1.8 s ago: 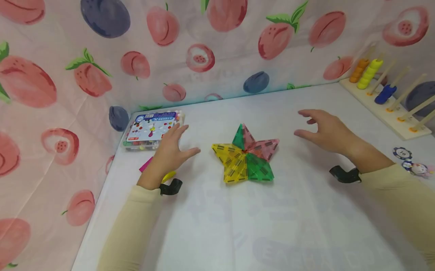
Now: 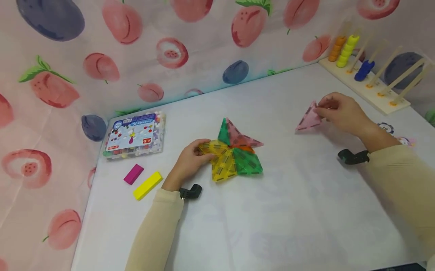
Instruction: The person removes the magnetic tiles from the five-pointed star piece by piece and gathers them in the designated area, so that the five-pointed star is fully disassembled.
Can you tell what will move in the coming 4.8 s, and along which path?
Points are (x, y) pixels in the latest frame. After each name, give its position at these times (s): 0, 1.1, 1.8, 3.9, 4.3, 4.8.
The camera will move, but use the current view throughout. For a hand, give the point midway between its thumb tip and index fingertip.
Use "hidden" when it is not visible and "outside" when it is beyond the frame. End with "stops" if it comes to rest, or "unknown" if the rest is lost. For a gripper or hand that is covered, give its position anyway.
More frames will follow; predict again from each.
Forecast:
pink triangle tile: (309, 120) (328, 98) stops
pink triangle tile: (247, 141) (247, 141) (244, 139) (311, 98) stops
right hand: (318, 108) (318, 93) (255, 146) (312, 92) (266, 119) (233, 130)

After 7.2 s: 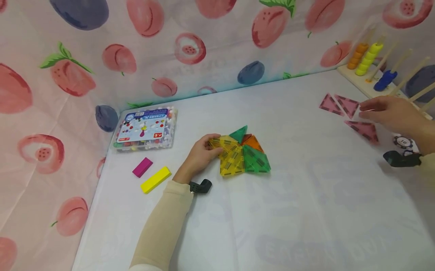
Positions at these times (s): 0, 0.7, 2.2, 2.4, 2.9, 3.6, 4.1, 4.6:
dark green triangle tile: (239, 134) (236, 135) (237, 122) (255, 119) (309, 130) (349, 139) (347, 137) (351, 139)
right hand: (351, 109) (246, 136) (244, 127) (263, 124) (312, 129) (347, 138) (347, 135) (310, 141)

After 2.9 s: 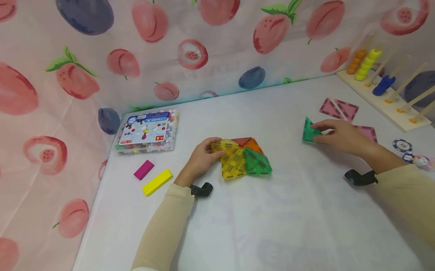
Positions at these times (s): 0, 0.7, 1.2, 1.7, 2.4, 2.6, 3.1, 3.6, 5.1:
dark green triangle tile: (310, 132) (349, 141) (347, 139) (355, 141) stops
dark green triangle tile: (260, 160) (260, 160) (260, 160) (260, 160) (259, 158) (260, 158) (269, 158) (310, 135) (322, 123)
right hand: (312, 132) (347, 141) (348, 139) (311, 145) (258, 156) (258, 156) (268, 156) (310, 133) (259, 163)

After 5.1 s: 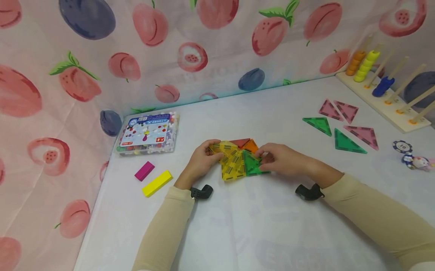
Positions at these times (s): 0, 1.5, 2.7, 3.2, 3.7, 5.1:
magnetic tile star assembly: (238, 156) (238, 156) (237, 158) (244, 165) (242, 161) (238, 159)
dark green triangle tile: (252, 165) (308, 136) (309, 132) stops
yellow triangle tile: (237, 169) (237, 169) (241, 170) (260, 168) (258, 154) (272, 132)
yellow triangle tile: (228, 164) (228, 164) (231, 167) (256, 174) (256, 163) (261, 161)
left hand: (223, 148) (223, 148) (221, 152) (227, 175) (231, 155) (234, 154)
right hand: (258, 164) (310, 134) (262, 161) (253, 154) (257, 149) (276, 130)

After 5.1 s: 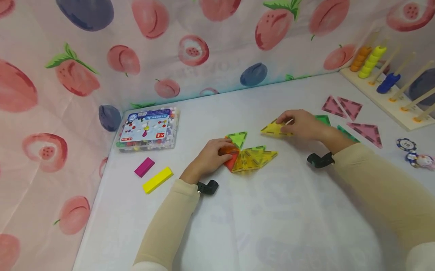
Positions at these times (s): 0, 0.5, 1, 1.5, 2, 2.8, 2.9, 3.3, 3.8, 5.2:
yellow triangle tile: (275, 129) (279, 115) (281, 115) (281, 115) (281, 115) (281, 115) (281, 115) (281, 115) (281, 115) (276, 109)
yellow triangle tile: (262, 158) (262, 158) (262, 157) (266, 161) (273, 159) (267, 149) (267, 143) (274, 129) (278, 127) (276, 125)
right hand: (278, 127) (282, 115) (268, 154) (273, 163) (275, 159) (270, 148) (271, 143) (281, 130) (285, 124) (278, 116)

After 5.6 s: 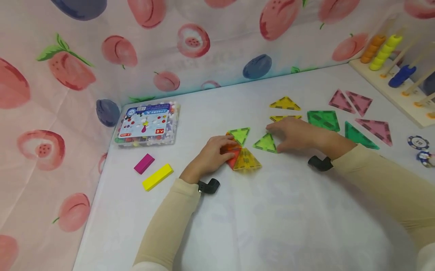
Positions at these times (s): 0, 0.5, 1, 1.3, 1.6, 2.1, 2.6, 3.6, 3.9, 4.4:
dark green triangle tile: (315, 121) (315, 121) (315, 124) (316, 125) (315, 126) (315, 125) (311, 127) (316, 130) stops
lime green triangle tile: (266, 143) (259, 142) (259, 141) (259, 141) (259, 141) (259, 141) (259, 141) (258, 141) (258, 140) (254, 139)
right hand: (272, 137) (259, 142) (293, 127) (319, 121) (319, 119) (317, 118) (316, 120) (270, 147) (267, 145) (264, 146)

